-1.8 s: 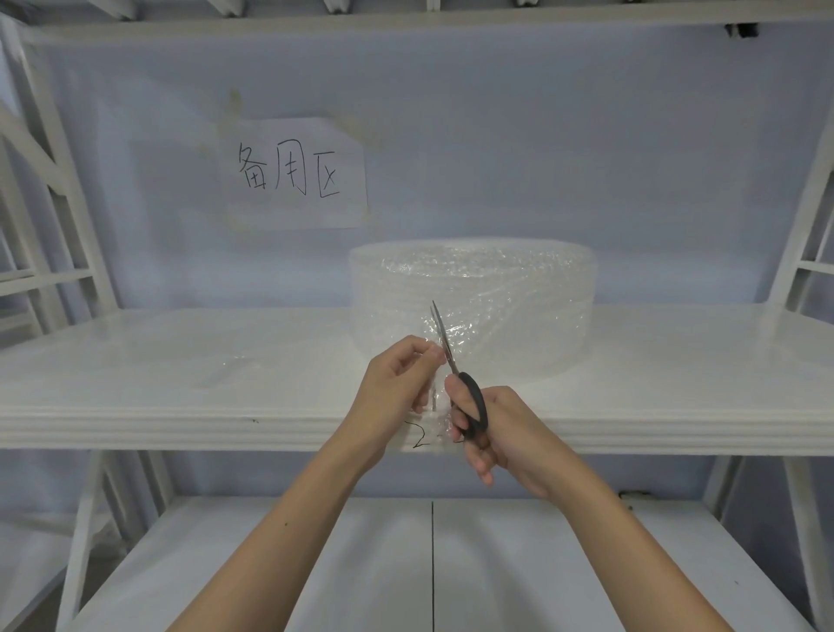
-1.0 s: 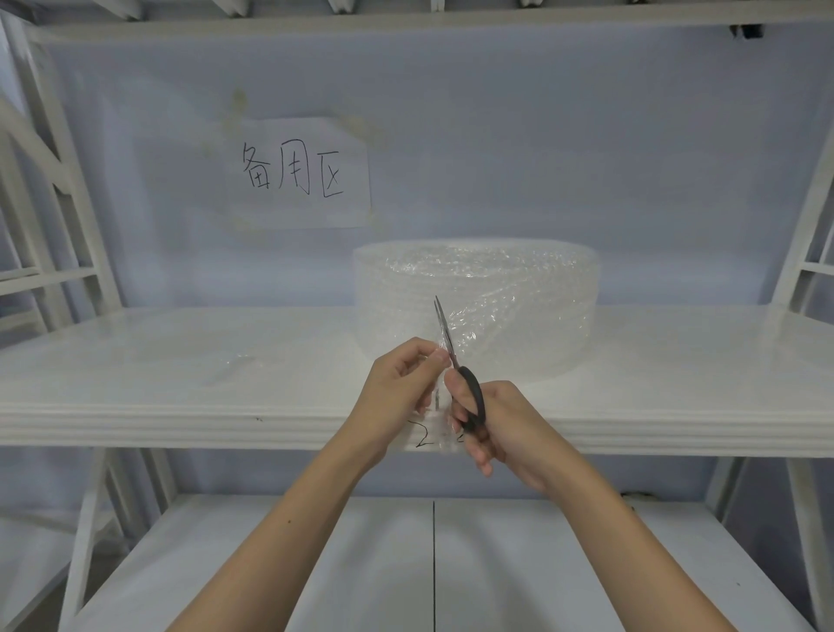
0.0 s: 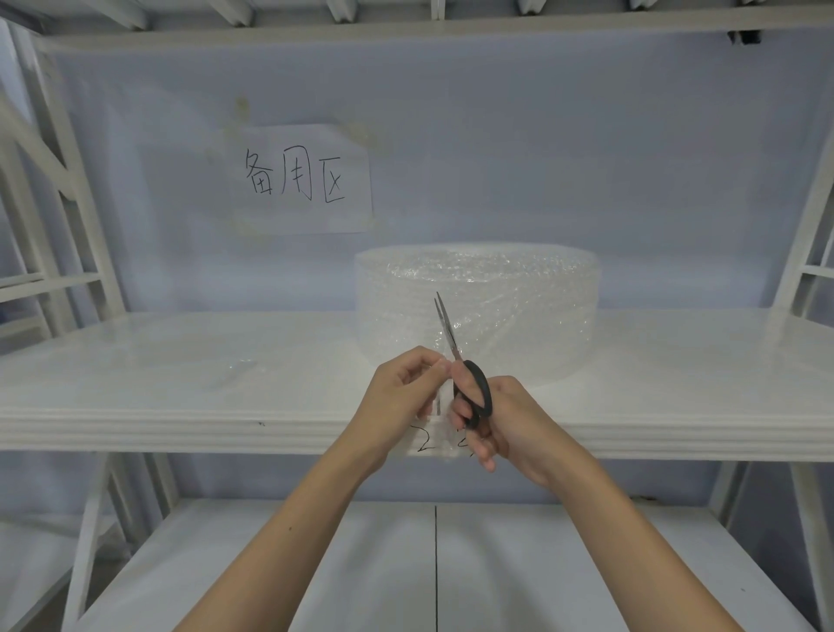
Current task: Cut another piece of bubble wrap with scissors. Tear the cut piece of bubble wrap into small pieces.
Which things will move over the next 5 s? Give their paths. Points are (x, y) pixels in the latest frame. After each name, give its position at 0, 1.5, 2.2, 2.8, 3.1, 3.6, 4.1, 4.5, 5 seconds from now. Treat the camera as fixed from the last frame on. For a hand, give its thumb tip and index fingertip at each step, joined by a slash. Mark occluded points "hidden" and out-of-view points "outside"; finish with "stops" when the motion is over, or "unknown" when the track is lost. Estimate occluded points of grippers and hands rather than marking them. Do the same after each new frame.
black-handled scissors: (464, 370) (587, 381) stops
small clear bubble wrap piece: (438, 404) (431, 386) (351, 387) (312, 380) (312, 380) (303, 368) (267, 367) (247, 371) hidden
left hand: (448, 368)/(453, 379) (424, 351)/(433, 362) (339, 346)/(346, 339) (314, 365)/(321, 351) (297, 372)/(318, 356) (294, 354)/(286, 343) (253, 374)/(246, 363) (211, 371)/(218, 369) (317, 369)/(327, 364)
right hand: (449, 363)/(465, 419) (599, 354)/(620, 368) (354, 364)/(347, 371) (327, 357)/(318, 359) (319, 349)/(316, 355) (308, 345)/(305, 343) (273, 354)/(272, 350) (266, 352)/(275, 347) (422, 352)/(419, 373)

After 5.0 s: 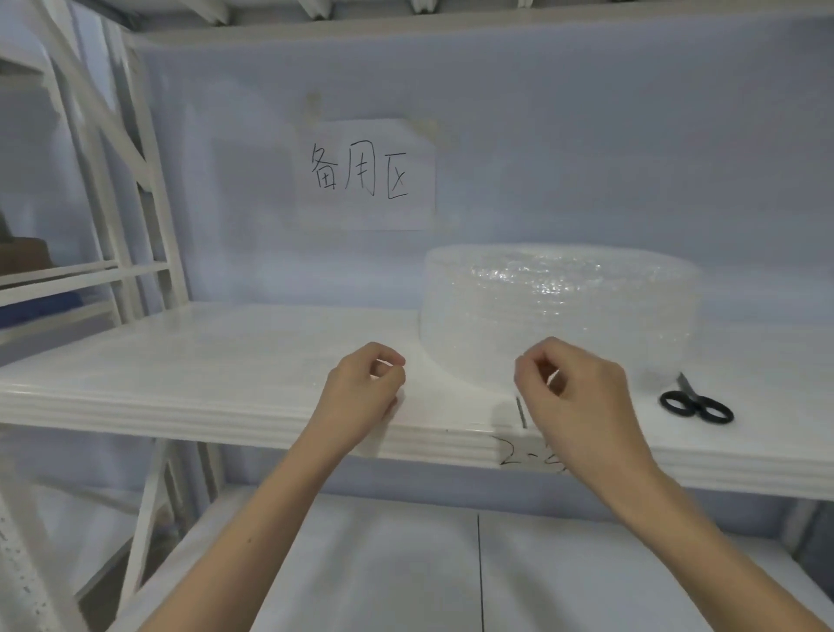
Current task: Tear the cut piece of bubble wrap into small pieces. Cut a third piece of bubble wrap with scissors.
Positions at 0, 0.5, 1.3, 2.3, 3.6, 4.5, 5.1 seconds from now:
black-handled scissors: (695, 401) (689, 397) (770, 428) (693, 503) (603, 478) (604, 460) (602, 451)
left hand: (395, 372)/(405, 367) (571, 387)/(569, 395) (574, 403)/(571, 401) (574, 408)/(578, 412) (562, 400)/(563, 408) (560, 400)/(560, 406) (563, 408)/(564, 418)
right hand: (522, 363)/(519, 385) (689, 399)/(728, 418) (766, 440)/(813, 439) (668, 529)/(653, 542) (598, 469)/(602, 530) (599, 455)/(604, 504) (595, 446)/(606, 495)

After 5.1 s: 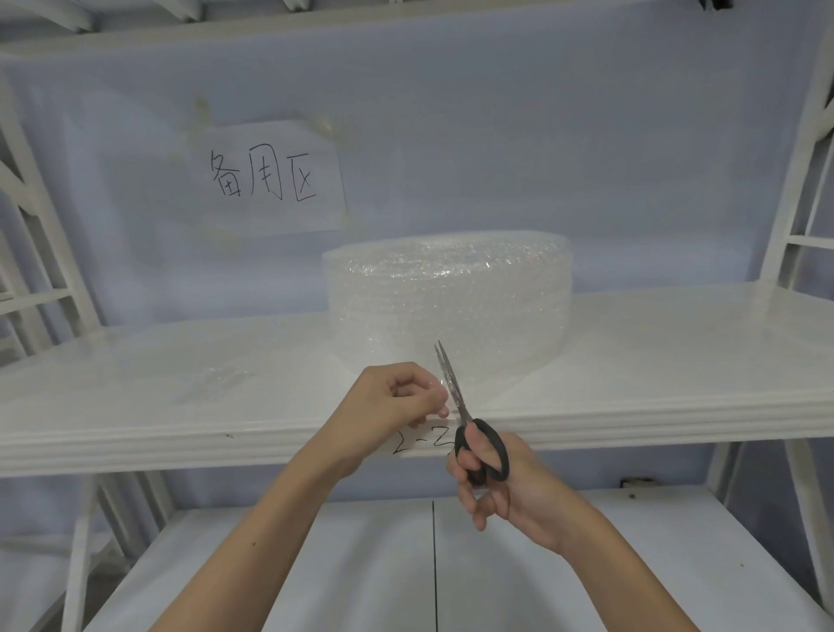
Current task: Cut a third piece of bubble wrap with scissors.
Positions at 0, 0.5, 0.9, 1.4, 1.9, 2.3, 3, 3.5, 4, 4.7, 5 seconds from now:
black-handled scissors: (470, 427) (465, 433) (462, 422) (459, 425) (466, 412) (464, 414) (466, 414) (467, 419) (465, 414) (463, 399) (465, 398)
left hand: (442, 391)/(443, 400) (436, 366)/(440, 392) (438, 372)/(440, 396) (437, 353)/(435, 391) (440, 361)/(441, 391) (443, 352)/(441, 388) (441, 345)/(433, 365) (437, 359)/(445, 380) (437, 361)/(442, 382) (445, 372)/(446, 393) (447, 366)/(443, 395)
right hand: (459, 423)/(475, 468) (451, 431)/(471, 478) (451, 418)/(464, 470) (442, 427)/(462, 475) (450, 407)/(470, 458) (448, 420)/(474, 464) (442, 417)/(482, 461) (450, 422)/(477, 466) (448, 415)/(470, 460) (446, 392)/(463, 448) (447, 399)/(472, 444)

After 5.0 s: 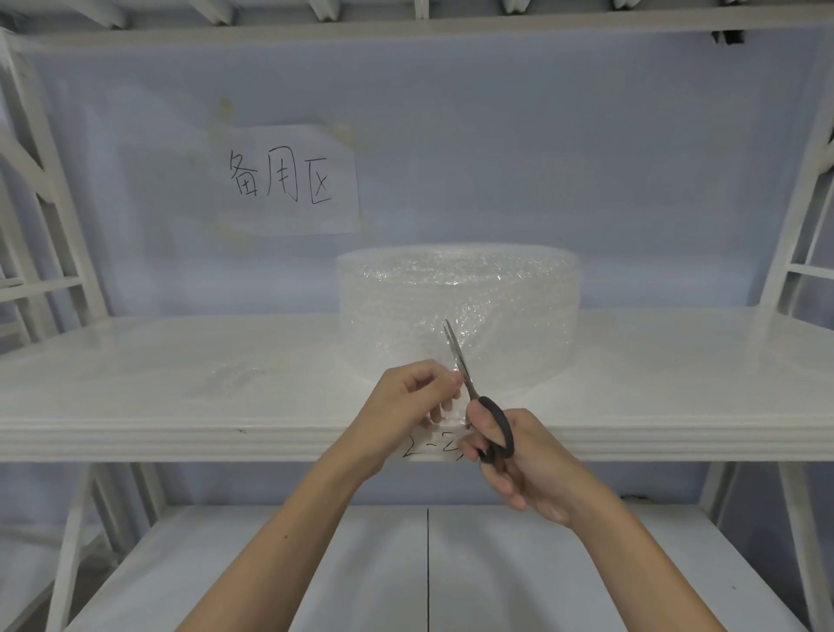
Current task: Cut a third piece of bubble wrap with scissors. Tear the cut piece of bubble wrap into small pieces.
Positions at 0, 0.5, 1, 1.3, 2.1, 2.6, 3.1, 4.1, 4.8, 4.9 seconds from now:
black-handled scissors: (480, 405) (480, 398) (480, 388) (481, 380) (469, 356) (577, 319) (600, 364) (585, 381) stops
small clear bubble wrap piece: (451, 408) (451, 406) (454, 417) (457, 418) (453, 432) (445, 411) (448, 402) (334, 384) (297, 380) (296, 382)
left hand: (462, 373)/(458, 401) (454, 363)/(456, 386) (457, 373)/(459, 394) (457, 379)/(460, 399) (456, 389)/(459, 407) (450, 377)/(452, 401) (454, 372)/(462, 381) (321, 350)/(326, 341) (294, 388)/(309, 354) (290, 393)/(308, 355)
right hand: (464, 405)/(484, 451) (461, 393)/(485, 444) (459, 383)/(489, 432) (468, 375)/(490, 426) (451, 354)/(482, 403) (539, 342)/(531, 349) (598, 359)/(621, 402) (350, 365)/(345, 372) (312, 361)/(309, 350) (309, 360)/(307, 352)

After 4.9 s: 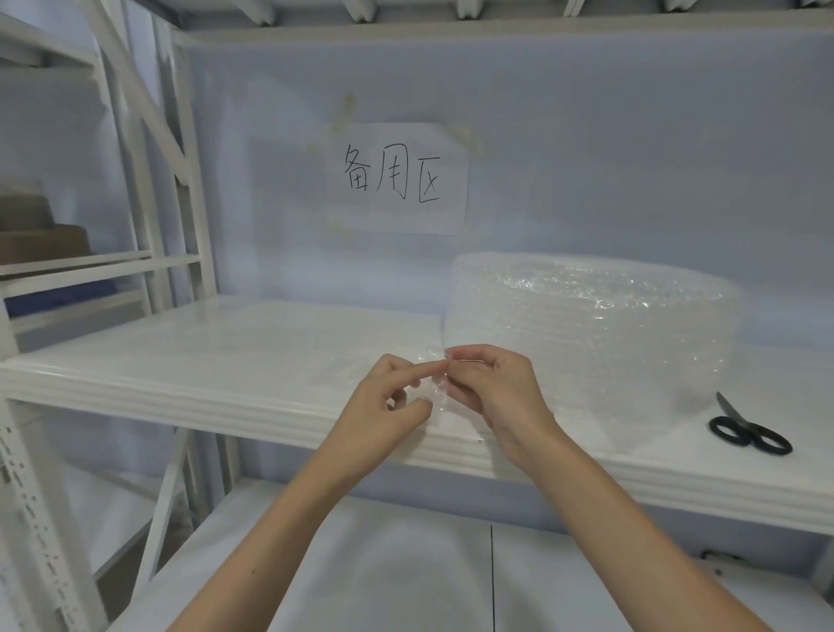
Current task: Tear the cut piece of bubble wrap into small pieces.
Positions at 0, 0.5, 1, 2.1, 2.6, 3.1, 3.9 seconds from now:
small clear bubble wrap piece: (435, 387) (433, 387) (432, 368) (414, 352) (388, 369) (379, 372) (353, 371)
left hand: (426, 397)/(452, 362) (433, 382)/(453, 355) (435, 391)/(454, 370) (400, 389)/(419, 381) (305, 325)/(326, 321) (299, 330)/(316, 324) (295, 328)/(315, 325)
right hand: (447, 366)/(444, 357) (439, 367)/(437, 357) (442, 358)/(435, 348) (425, 335)/(427, 327) (398, 348)/(401, 340) (395, 356)/(402, 354) (375, 374)/(391, 369)

